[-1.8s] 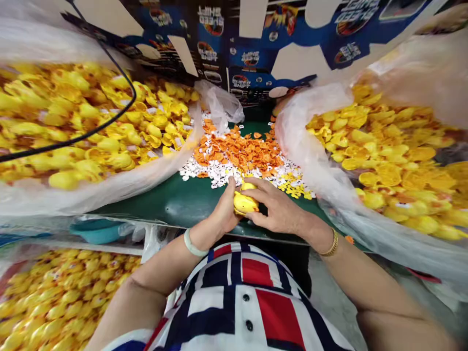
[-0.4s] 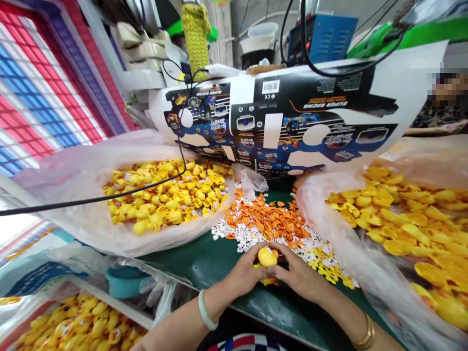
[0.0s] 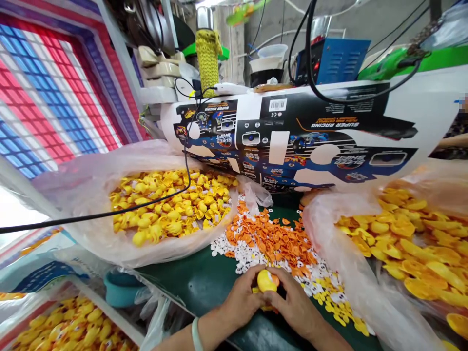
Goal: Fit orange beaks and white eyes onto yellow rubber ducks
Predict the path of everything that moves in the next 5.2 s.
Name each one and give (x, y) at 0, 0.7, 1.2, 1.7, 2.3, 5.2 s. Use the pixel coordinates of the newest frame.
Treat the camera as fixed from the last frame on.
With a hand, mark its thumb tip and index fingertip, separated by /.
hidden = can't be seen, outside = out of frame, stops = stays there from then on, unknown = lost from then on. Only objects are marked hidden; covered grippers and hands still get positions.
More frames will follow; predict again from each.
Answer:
yellow rubber duck: (266, 283) (264, 278) (270, 282) (261, 273) (242, 287) hidden
steel thermos in yellow crocheted sleeve: (208, 59) (208, 59) hidden hidden hidden (218, 139)
left hand: (272, 300)/(269, 272) (265, 286)/(259, 260) (271, 259)/(270, 267) (250, 241)/(260, 254) (244, 255)/(247, 264) (200, 254)/(205, 256)
right hand: (267, 291)/(262, 273) (264, 293)/(265, 261) (260, 293)/(267, 271) (256, 294)/(265, 266) (244, 305)/(243, 282) (203, 186)/(226, 144)

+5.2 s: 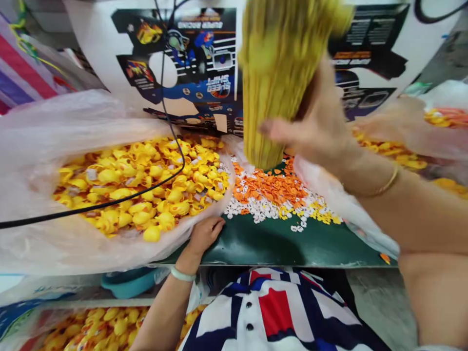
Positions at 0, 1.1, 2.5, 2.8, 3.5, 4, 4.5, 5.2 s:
steel thermos in yellow crocheted sleeve: (282, 73) (300, 225) (286, 226) (292, 227) (310, 225) (326, 221) (326, 222) (307, 224)
steel thermos cup lid with black interior: hidden (299, 206) (329, 215) (329, 215) (356, 218) (351, 222) (358, 225) (345, 216)
left hand: (223, 222)/(225, 222) (306, 237)/(284, 202) (301, 240)/(289, 211) (303, 240)/(294, 213) (312, 240)/(284, 196) (331, 221)/(308, 193) (334, 231)/(307, 192) (298, 223)/(288, 201)
right hand: (266, 152)/(287, 84) (313, 238)/(303, 223) (334, 229)/(317, 212) (328, 214)/(318, 215) (340, 219)/(331, 214) (332, 219)/(338, 223) (334, 218)/(326, 221) (325, 210)/(316, 208)

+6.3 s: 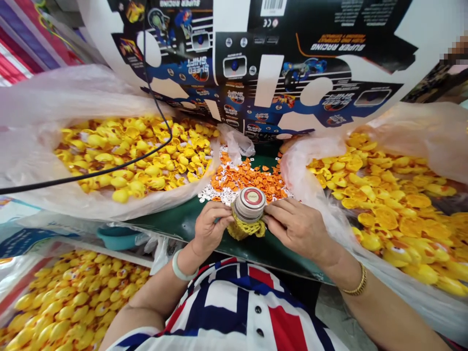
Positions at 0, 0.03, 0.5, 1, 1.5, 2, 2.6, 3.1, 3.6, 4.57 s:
left hand: (232, 217)/(231, 215) (231, 216)/(230, 215) (227, 214)/(227, 215) (228, 218)/(227, 212) (227, 215)/(230, 216) (229, 224)/(228, 213) (249, 239)/(239, 202) stops
right hand: (266, 217)/(264, 211) (266, 217)/(263, 212) (264, 215)/(263, 214) (264, 214)/(264, 212) (259, 216)/(253, 191) (260, 215)/(252, 192) (245, 221)/(253, 191) (257, 209)/(259, 200) (249, 207)/(254, 199) (241, 220)/(250, 197)

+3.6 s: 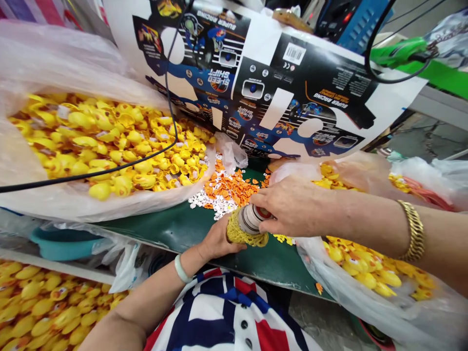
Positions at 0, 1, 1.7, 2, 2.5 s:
right hand: (263, 218)/(266, 211) (258, 229)/(265, 209) (264, 221)/(266, 209) (268, 215)/(263, 217) (266, 217)/(263, 215)

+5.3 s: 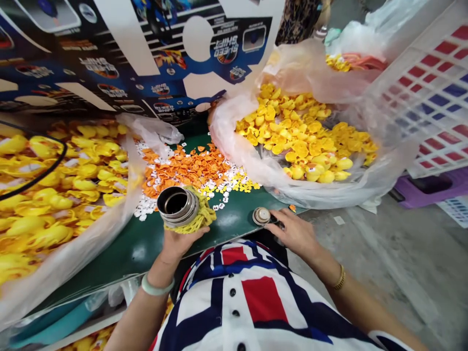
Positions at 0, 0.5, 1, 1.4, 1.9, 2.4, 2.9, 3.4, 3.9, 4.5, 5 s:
steel thermos in yellow crocheted sleeve: (184, 214) (230, 209) (283, 204) (300, 204) (311, 203) (314, 204) (315, 204) (315, 204) (314, 203) (313, 204) (308, 203)
steel thermos cup lid with black interior: hidden (288, 259) (351, 241) (364, 238) (360, 237) (361, 238) (358, 239) (356, 237) stops
right hand: (269, 224)/(268, 213) (299, 249)/(283, 242) (345, 262)/(344, 222) (354, 255)/(361, 221) (348, 252)/(358, 221) (349, 253)/(358, 221) (349, 254)/(357, 222) (348, 254)/(355, 221) (344, 252)/(352, 219) stops

